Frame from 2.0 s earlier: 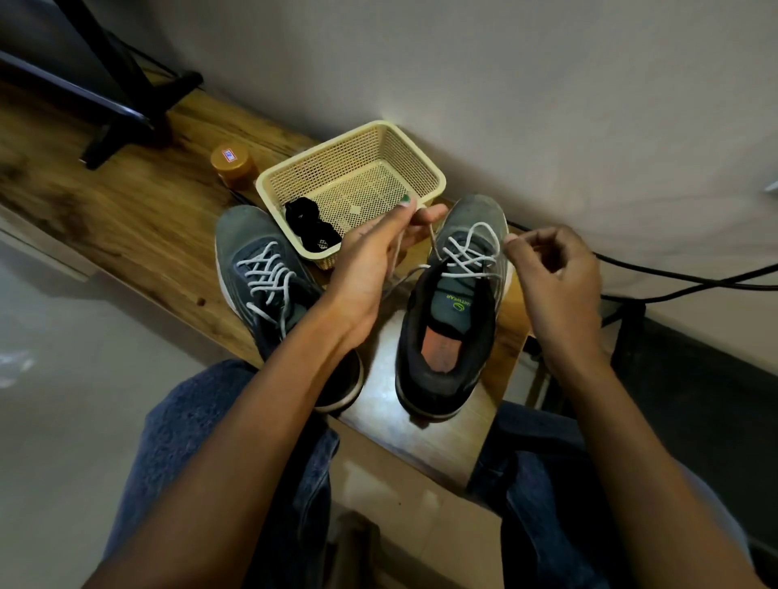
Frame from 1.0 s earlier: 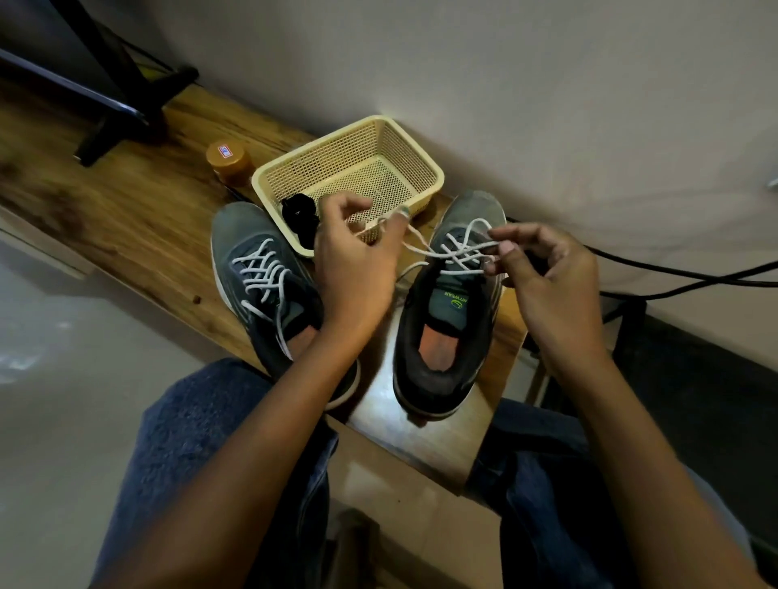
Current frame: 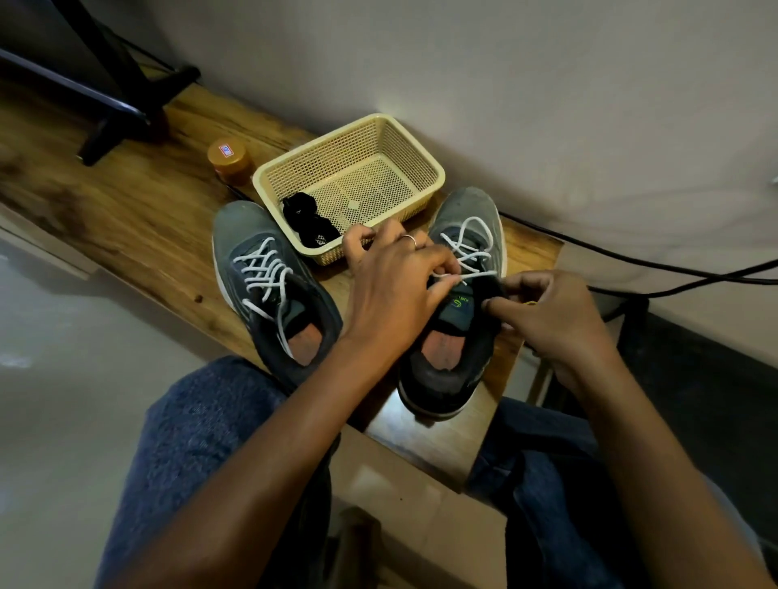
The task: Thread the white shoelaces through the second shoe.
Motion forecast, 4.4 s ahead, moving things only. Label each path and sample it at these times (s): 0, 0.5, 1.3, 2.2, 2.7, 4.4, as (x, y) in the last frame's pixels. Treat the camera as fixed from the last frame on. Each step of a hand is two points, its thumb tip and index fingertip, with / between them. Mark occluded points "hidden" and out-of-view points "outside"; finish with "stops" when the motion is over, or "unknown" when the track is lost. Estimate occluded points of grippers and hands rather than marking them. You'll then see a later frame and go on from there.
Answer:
left hand: (461, 270)/(454, 269) (477, 273)/(467, 274) (471, 280)/(464, 282) (475, 282)/(467, 274) (451, 279)/(419, 236) unknown
right hand: (483, 300)/(480, 290) (482, 305)/(482, 291) (475, 303)/(471, 284) (489, 282)/(484, 289) (538, 257)/(532, 265) unknown

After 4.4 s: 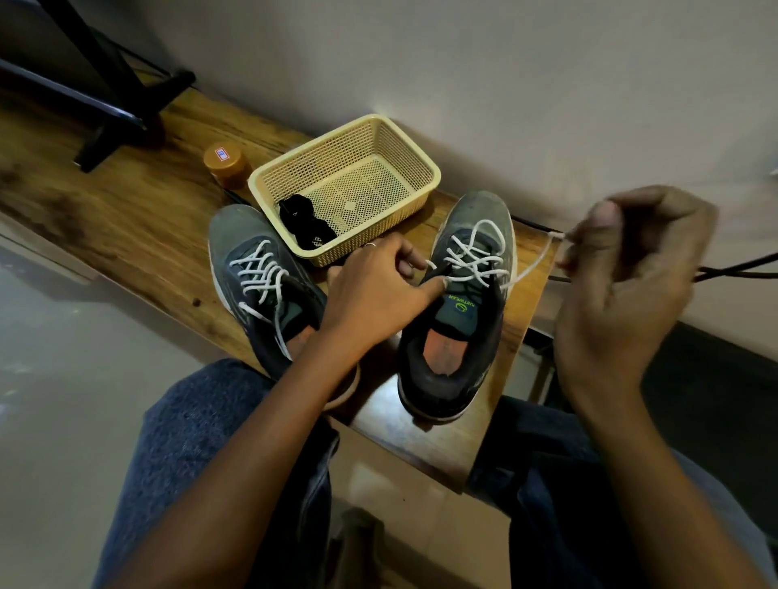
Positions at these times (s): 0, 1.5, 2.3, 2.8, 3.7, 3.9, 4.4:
white shoelace: hidden (468, 234) (466, 233) (454, 239) stops

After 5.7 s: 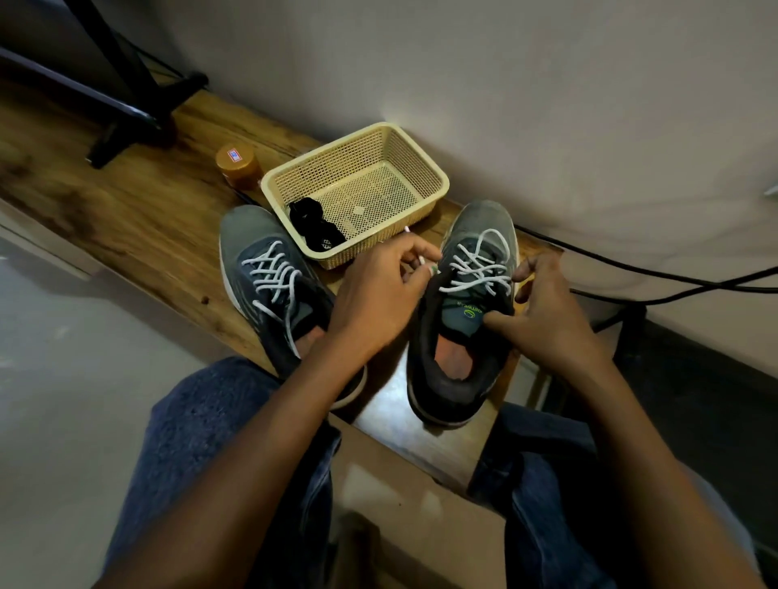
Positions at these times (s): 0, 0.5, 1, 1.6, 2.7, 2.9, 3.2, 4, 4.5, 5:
left hand: (430, 262)/(441, 254) (428, 271)/(440, 254) (420, 215)/(440, 240) (415, 230)/(429, 212) (500, 301)/(495, 300) (499, 300)/(492, 300) (499, 306)/(490, 308) (500, 291)/(498, 296) (499, 302)/(490, 305) (501, 306)/(491, 307)
right hand: (480, 313)/(514, 276) (479, 315)/(512, 276) (460, 319)/(505, 274) (490, 304)/(515, 292) (508, 315)/(510, 308) (509, 314)/(516, 312) (516, 313)/(516, 311) (509, 308)/(509, 308) stops

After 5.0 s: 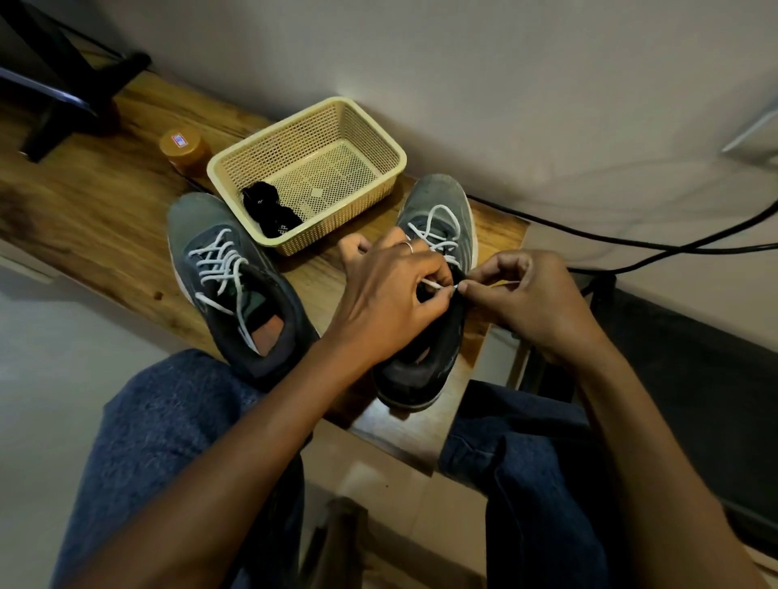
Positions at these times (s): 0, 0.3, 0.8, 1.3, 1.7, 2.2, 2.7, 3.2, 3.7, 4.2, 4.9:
white shoelace: (435, 239) (435, 239) (430, 240) (430, 243) (428, 245) (434, 254) (423, 256) stops
left hand: (456, 283)/(447, 285) (456, 284)/(447, 285) (458, 285)/(447, 288) (456, 283)/(447, 279) (460, 272)/(430, 256) (460, 274)/(439, 251) (419, 280)/(388, 230) (396, 276)/(391, 223) (398, 251)/(418, 226) (390, 232)/(394, 233) (383, 253)/(394, 234)
right hand: (461, 285)/(465, 285) (456, 286)/(464, 286) (460, 281)/(461, 284) (461, 283)/(458, 284) (467, 265)/(457, 276) (478, 269)/(472, 273) (478, 233)/(466, 233) (450, 238)/(447, 242) (450, 253)/(442, 244) stops

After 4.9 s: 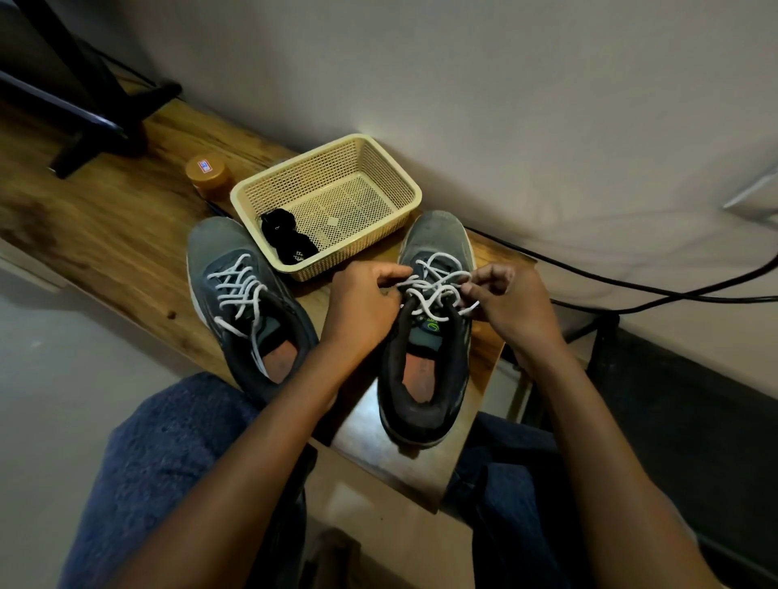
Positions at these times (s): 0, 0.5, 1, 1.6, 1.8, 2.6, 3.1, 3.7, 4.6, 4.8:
left hand: (396, 285)/(408, 267) (412, 262)/(412, 272) (414, 270)/(413, 277) (419, 263)/(410, 263) (406, 271)/(411, 274) (405, 269)/(407, 258) (404, 274)/(417, 271) (391, 273)/(410, 265) (404, 283)/(412, 270) (417, 287)/(421, 280)
right hand: (464, 285)/(459, 284) (460, 286)/(457, 285) (458, 287)/(456, 289) (468, 283)/(465, 285) (469, 284)/(464, 286) (467, 296)/(473, 285) (463, 287)/(460, 291) (480, 279)/(473, 281) (486, 274)/(475, 278) (491, 272)/(481, 277)

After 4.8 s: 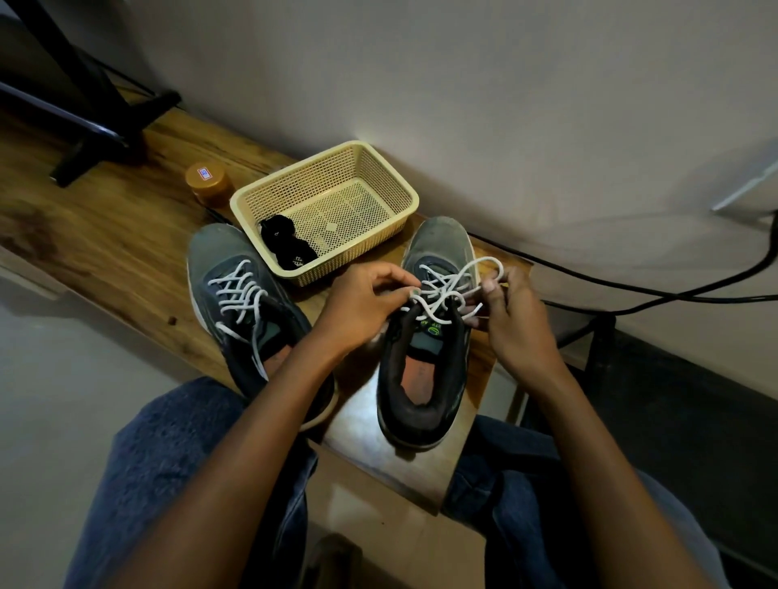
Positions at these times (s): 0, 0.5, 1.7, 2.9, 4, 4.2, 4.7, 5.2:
left hand: (415, 291)/(419, 284) (399, 261)/(405, 265) (400, 282)/(408, 281) (410, 315)/(415, 282) (410, 315)/(413, 275) (415, 319)/(416, 282) (418, 289)/(427, 288) (412, 270)/(416, 273)
right hand: (488, 275)/(478, 280) (460, 299)/(466, 275) (460, 298)/(455, 299) (477, 290)/(469, 293) (489, 291)/(481, 291) (475, 299)/(479, 287) (455, 308)/(471, 288) (414, 327)/(468, 274)

